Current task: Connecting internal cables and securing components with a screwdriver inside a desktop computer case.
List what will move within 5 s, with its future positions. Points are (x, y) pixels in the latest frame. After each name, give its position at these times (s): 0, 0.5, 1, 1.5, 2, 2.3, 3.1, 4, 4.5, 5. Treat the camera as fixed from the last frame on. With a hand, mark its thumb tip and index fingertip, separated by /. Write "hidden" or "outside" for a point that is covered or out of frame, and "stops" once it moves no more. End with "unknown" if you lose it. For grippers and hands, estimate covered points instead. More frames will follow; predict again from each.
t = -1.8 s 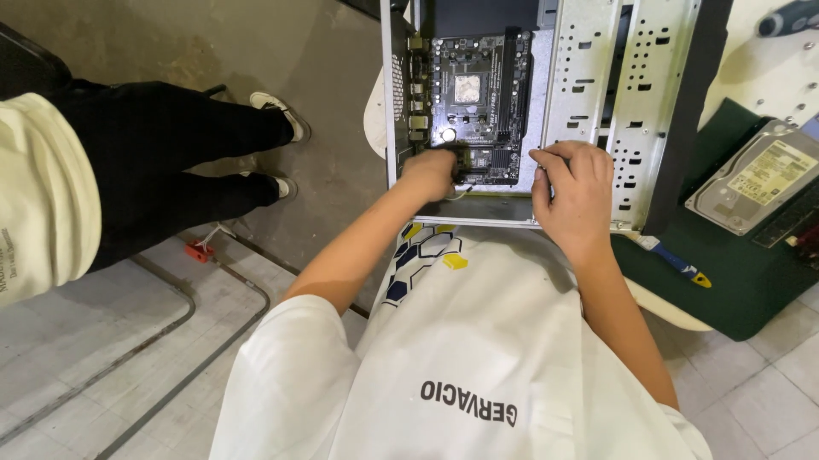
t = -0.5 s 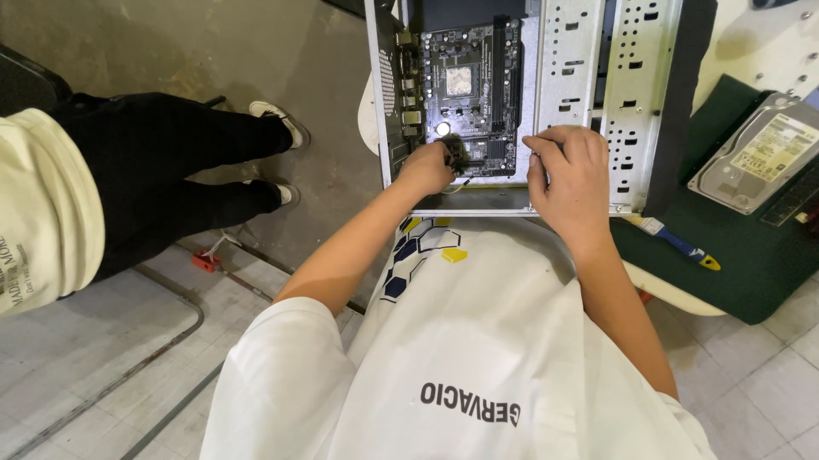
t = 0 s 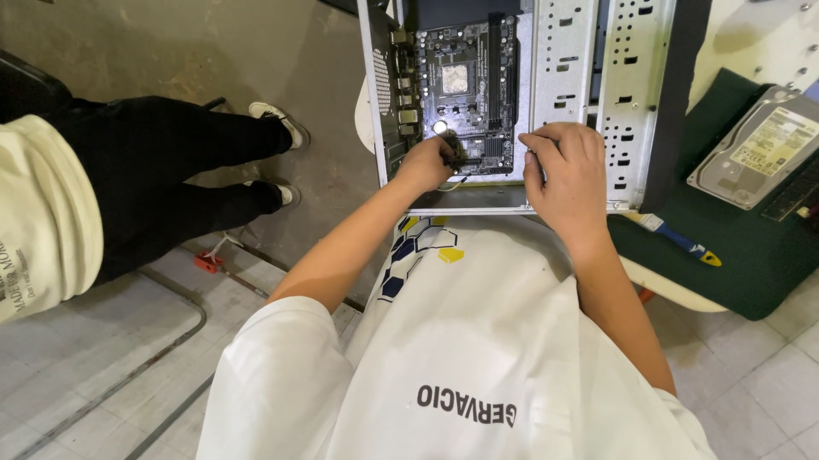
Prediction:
left hand: (448, 171)/(447, 156) (453, 177)/(453, 169) (445, 171)/(441, 166) (428, 169)/(434, 163) (433, 167)/(440, 167) (442, 190)/(453, 174) (440, 170)/(443, 173) (440, 175)/(444, 176) (437, 184)/(438, 185) (435, 175)/(437, 175)

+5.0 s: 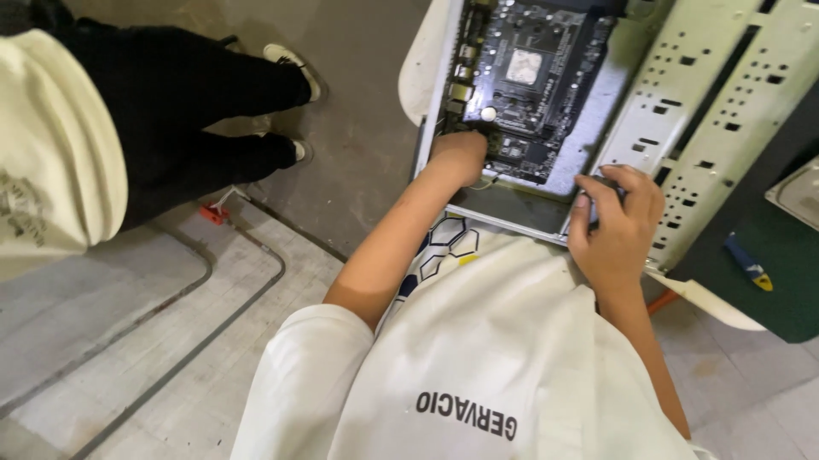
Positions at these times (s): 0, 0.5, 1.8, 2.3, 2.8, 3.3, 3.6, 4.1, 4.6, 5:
left hand: (469, 167)/(470, 165) (478, 147)/(491, 140) (487, 150)/(485, 132) (482, 176)/(489, 156) (484, 173)/(483, 176) (481, 170)/(482, 169) (480, 168)/(483, 165) (479, 162)/(485, 165) (481, 164)/(487, 166) (488, 166)/(492, 170)

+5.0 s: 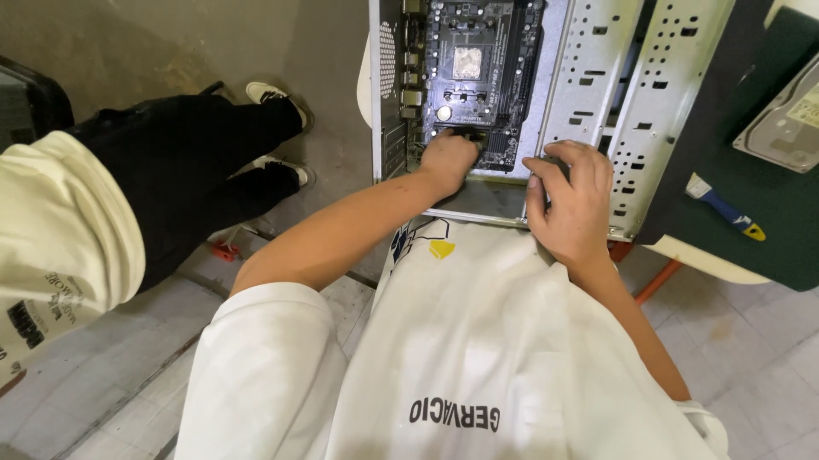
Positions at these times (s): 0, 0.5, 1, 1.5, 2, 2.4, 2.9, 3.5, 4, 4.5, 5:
left hand: (457, 160)/(462, 164) (451, 164)/(455, 145) (450, 164)/(448, 156) (457, 157)/(455, 155) (459, 156)/(455, 154) (458, 159)/(453, 158) (454, 160)/(449, 164) (458, 159)/(451, 156) stops

